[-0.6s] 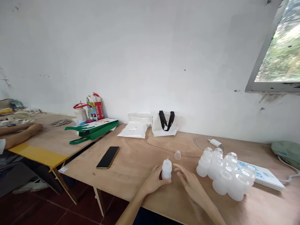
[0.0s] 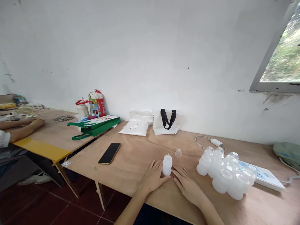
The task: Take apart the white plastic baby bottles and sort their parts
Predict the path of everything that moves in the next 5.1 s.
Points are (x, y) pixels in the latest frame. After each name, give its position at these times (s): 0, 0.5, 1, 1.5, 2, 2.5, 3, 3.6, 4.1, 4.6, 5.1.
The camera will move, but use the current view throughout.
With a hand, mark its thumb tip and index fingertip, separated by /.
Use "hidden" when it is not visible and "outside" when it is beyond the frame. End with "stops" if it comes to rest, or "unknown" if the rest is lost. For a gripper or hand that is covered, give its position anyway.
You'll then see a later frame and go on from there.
white plastic baby bottle: (167, 166) (167, 166) (167, 166) (167, 166) (168, 167) (159, 161) (159, 163) (167, 167) (170, 164) (171, 167) (188, 155)
clear dome bottle cap: (178, 153) (178, 153) (178, 153) (180, 150) (173, 154) (171, 159) (171, 162) (172, 159) (171, 156) (172, 158) (190, 147)
left hand: (170, 178)/(168, 164) (171, 178)/(168, 164) (171, 179)/(167, 163) (171, 179)/(168, 162) (169, 174)/(168, 168) (162, 166)/(161, 159) (163, 168)/(161, 161) (172, 172)/(170, 165) (171, 175)/(171, 164) (172, 178)/(171, 164) (189, 162)/(186, 157)
right hand: (175, 178)/(170, 170) (175, 178)/(169, 170) (175, 172)/(177, 163) (175, 154)/(174, 149) (175, 160)/(172, 151) (170, 162)/(168, 156) (169, 167)/(167, 159) (168, 164)/(168, 161) (167, 171)/(170, 169) (171, 187)/(172, 191) (172, 186)/(171, 189)

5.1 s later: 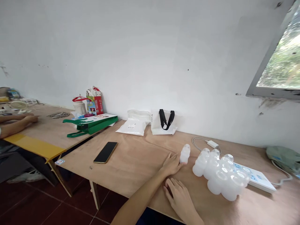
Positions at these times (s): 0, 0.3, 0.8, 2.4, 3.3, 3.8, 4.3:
white plastic baby bottle: (185, 156) (193, 157) (193, 157) (193, 157) (193, 157) (180, 150) (169, 145)
clear dome bottle cap: (187, 148) (196, 150) (196, 150) (196, 150) (196, 150) (181, 144) (169, 139)
left hand: (185, 163)/(183, 158) (187, 164)/(188, 158) (169, 162)/(170, 156) (163, 153)/(159, 159) (172, 155)/(180, 157) unknown
right hand: (168, 186)/(166, 190) (167, 187)/(166, 190) (169, 179)/(166, 174) (165, 160)/(162, 157) (165, 155)/(164, 154) (172, 162)/(169, 165) (173, 156)/(168, 149)

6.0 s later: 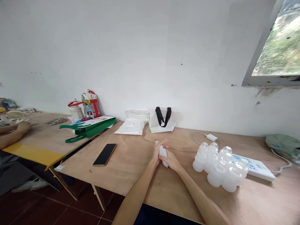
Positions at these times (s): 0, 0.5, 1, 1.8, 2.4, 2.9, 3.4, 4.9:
white plastic baby bottle: (163, 156) (161, 151) (160, 152) (161, 151) (160, 150) (163, 154) (169, 150) (171, 149)
white bottle screw ring: hidden hidden hidden hidden hidden (159, 150) (168, 144) (171, 143)
clear pointed bottle nipple: hidden hidden hidden hidden hidden (157, 147) (168, 140) (171, 139)
right hand: (159, 156)/(159, 151) (163, 157)/(163, 146) (162, 157)/(161, 146) (161, 156)/(159, 146) (162, 155)/(160, 144) (162, 157)/(161, 149) (166, 151)/(169, 147) (167, 150)/(171, 140)

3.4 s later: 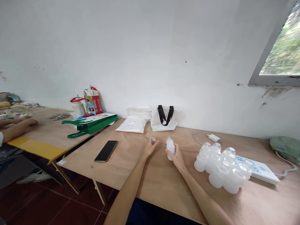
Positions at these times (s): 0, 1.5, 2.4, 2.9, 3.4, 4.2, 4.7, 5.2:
white plastic baby bottle: (171, 149) (172, 148) (170, 160) (168, 148) (168, 150) (170, 150) (171, 153) (171, 153)
white bottle screw ring: (170, 142) (173, 142) (165, 153) (165, 143) (164, 145) (164, 146) (139, 143) hidden
clear pointed bottle nipple: (169, 139) (173, 138) (162, 150) (163, 140) hidden hidden hidden hidden
left hand: (158, 141)/(155, 141) (157, 145)/(155, 140) (166, 145)/(166, 152) (159, 139)/(160, 149) (165, 143)/(166, 143) (165, 144)/(165, 146) (146, 139)/(147, 140) (155, 144)/(154, 141)
right hand: (167, 150)/(170, 145) (168, 149)/(173, 139) (167, 150)/(161, 156) (166, 151)/(168, 147) stops

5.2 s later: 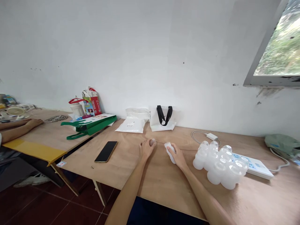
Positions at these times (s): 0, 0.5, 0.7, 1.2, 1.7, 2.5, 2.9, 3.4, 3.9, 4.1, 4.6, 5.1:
white plastic baby bottle: (170, 153) (169, 150) (169, 150) (169, 149) (169, 149) (176, 146) (167, 148) (166, 143) stops
clear dome bottle cap: (153, 142) (160, 144) (163, 145) (173, 146) stops
white bottle screw ring: hidden hidden hidden (139, 143) hidden hidden hidden hidden hidden hidden hidden (150, 146)
clear pointed bottle nipple: hidden (146, 144) (146, 144) (146, 144) (147, 145) (167, 149) (157, 148) (152, 147) (154, 148) stops
white plastic baby bottle: (199, 161) (199, 161) (199, 161) (199, 161) (199, 161) (199, 161) (199, 161) (199, 161) (199, 161) (199, 161) (194, 161) (174, 175)
clear dome bottle cap: hidden hidden hidden hidden hidden hidden hidden (202, 152) (202, 152) (202, 152) (192, 156) (164, 165)
left hand: (155, 143)/(154, 141) (165, 148)/(166, 144) (163, 145)/(163, 141) (140, 142)/(139, 140) (149, 146)/(150, 145) (171, 152)/(171, 149) (162, 150)/(162, 149) (156, 149)/(156, 147) (157, 149)/(158, 146) (157, 149)/(158, 146) (157, 148)/(154, 140) (170, 169)/(169, 166)
right hand: (168, 147)/(167, 146) (167, 149)/(166, 143) (166, 151)/(166, 143) (166, 149)/(167, 144) (167, 149)/(167, 144) (174, 145)/(177, 138) (167, 149)/(169, 141) (164, 144)/(166, 137) (167, 147)/(170, 137) (178, 147)/(175, 139) (193, 159)/(187, 152) (165, 175)/(165, 166)

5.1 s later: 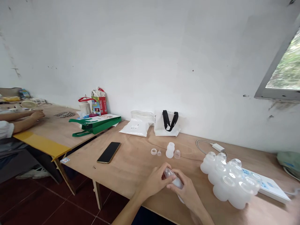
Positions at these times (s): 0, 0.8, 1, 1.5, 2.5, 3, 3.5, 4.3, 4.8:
white plastic baby bottle: (170, 150) (170, 150) (170, 150) (170, 150) (170, 150) (170, 150) (170, 150) (167, 141) (165, 138)
white plastic baby bottle: (177, 184) (176, 182) (177, 182) (178, 183) (198, 174) (201, 174) (199, 174) (199, 173) (196, 172)
clear dome bottle cap: (168, 173) (139, 153) (160, 171) (165, 183) (178, 164) (182, 162) (185, 160) stops
left hand: (175, 177)/(173, 174) (140, 146)/(138, 152) (163, 160)/(160, 160) (181, 189)/(179, 174) (186, 165)/(183, 160) (184, 152)/(187, 152) (187, 167)/(188, 156) (166, 142)/(168, 136) (167, 142)/(169, 138)
right hand: (169, 183)/(168, 174) (169, 181)/(172, 182) (167, 182)/(172, 182) (174, 187)/(176, 182) (190, 168)/(192, 167) (191, 167)/(195, 169) (190, 168)/(193, 168) (190, 167)/(192, 167) (188, 166)/(190, 164)

